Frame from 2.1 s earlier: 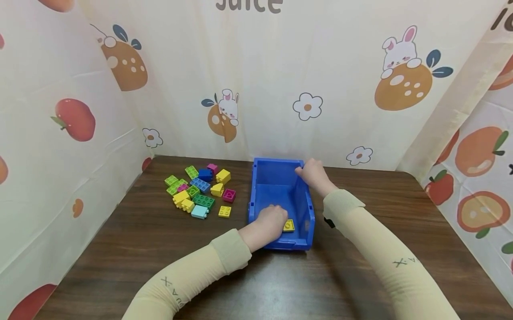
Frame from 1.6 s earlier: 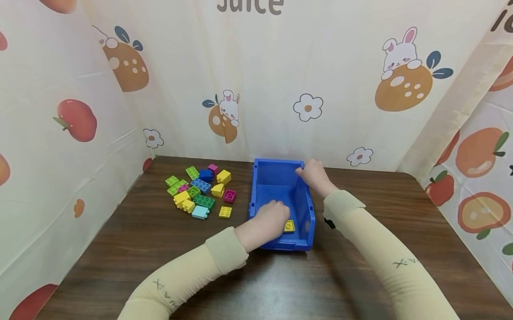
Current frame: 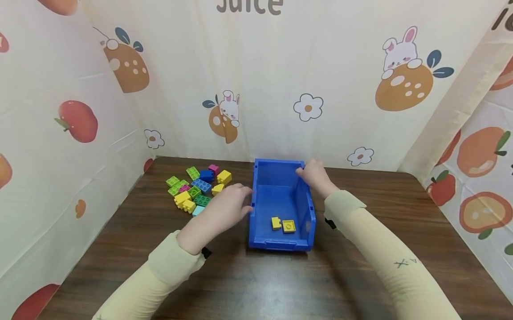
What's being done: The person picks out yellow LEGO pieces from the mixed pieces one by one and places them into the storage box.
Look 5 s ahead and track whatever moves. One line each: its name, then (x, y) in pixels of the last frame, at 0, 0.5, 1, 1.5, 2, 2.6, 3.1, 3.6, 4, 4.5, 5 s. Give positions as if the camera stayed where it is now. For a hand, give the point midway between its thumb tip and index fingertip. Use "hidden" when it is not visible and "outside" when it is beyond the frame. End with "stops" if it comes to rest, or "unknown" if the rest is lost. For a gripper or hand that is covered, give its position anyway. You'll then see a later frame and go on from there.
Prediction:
flat yellow square LEGO plate: (227, 213) (227, 213) (227, 213) (229, 212) (231, 212) (231, 213) (231, 213) (231, 209) (234, 199) (241, 188) (256, 189)
left hand: (253, 203) (236, 202) (229, 207) (229, 214) (229, 215) (230, 215) (229, 217) (229, 214) (235, 203) (242, 191) (259, 192)

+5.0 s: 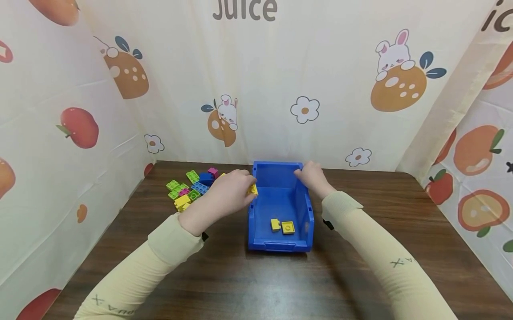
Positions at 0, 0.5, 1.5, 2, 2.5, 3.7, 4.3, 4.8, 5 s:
flat yellow square LEGO plate: (253, 190) (269, 201) (284, 217) (283, 222) (280, 231) hidden hidden hidden hidden
left hand: (257, 193) (273, 205) (286, 221) (284, 225) (284, 229) stops

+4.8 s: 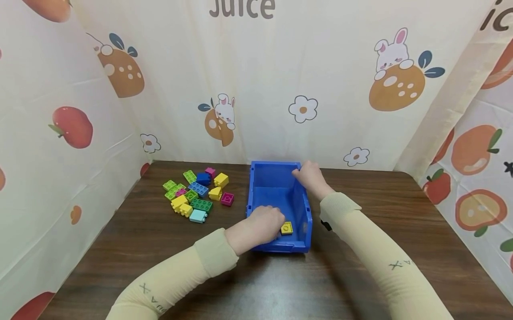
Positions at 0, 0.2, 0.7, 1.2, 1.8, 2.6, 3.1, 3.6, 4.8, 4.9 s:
left hand: (282, 231) (281, 232) (283, 227) (277, 213) (256, 197) (211, 192) (189, 196) (183, 205) (187, 213) (188, 213)

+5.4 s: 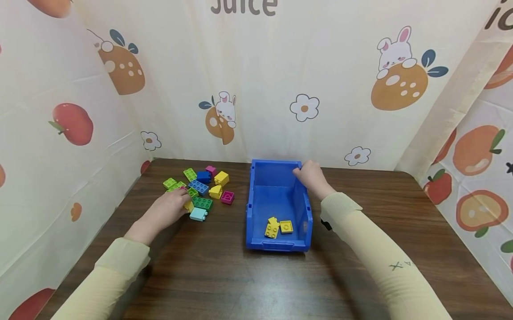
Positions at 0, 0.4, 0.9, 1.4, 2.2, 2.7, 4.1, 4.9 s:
small yellow LEGO brick: (188, 206) (190, 206) (194, 202) (196, 194) (216, 189) (235, 190) (272, 216) (268, 228)
left hand: (188, 209) (189, 208) (195, 204) (197, 198) (217, 192) (235, 193) (274, 222) (271, 231)

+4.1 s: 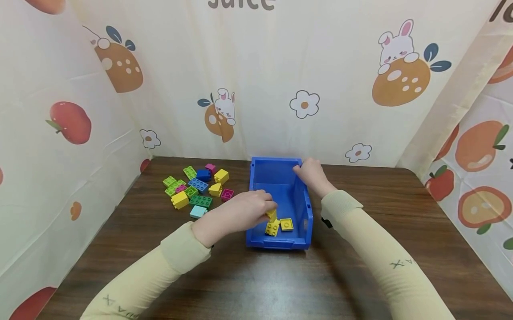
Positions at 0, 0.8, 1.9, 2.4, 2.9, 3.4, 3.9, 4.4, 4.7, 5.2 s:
small yellow LEGO brick: (272, 214) (268, 227) hidden hidden (261, 231) stops
left hand: (273, 220) (271, 229) (273, 233) (272, 232) (277, 227) (277, 215) (266, 203) (243, 191) (227, 189) (206, 188)

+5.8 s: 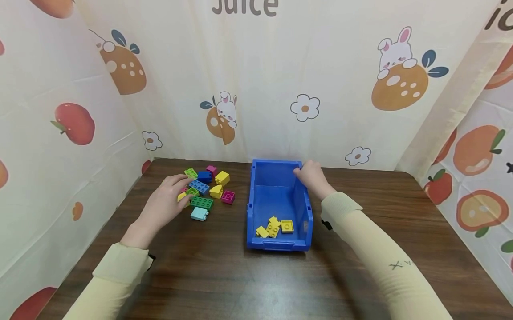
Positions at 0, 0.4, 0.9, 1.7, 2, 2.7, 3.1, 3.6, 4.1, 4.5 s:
large yellow LEGO brick: (182, 196) (182, 196) (183, 200) (185, 199) (184, 199) (188, 193) (195, 187) (203, 184) (213, 180) (229, 180)
left hand: (191, 190) (183, 192) (183, 198) (185, 198) (184, 198) (188, 192) (195, 187) (204, 185) (217, 181) (233, 180)

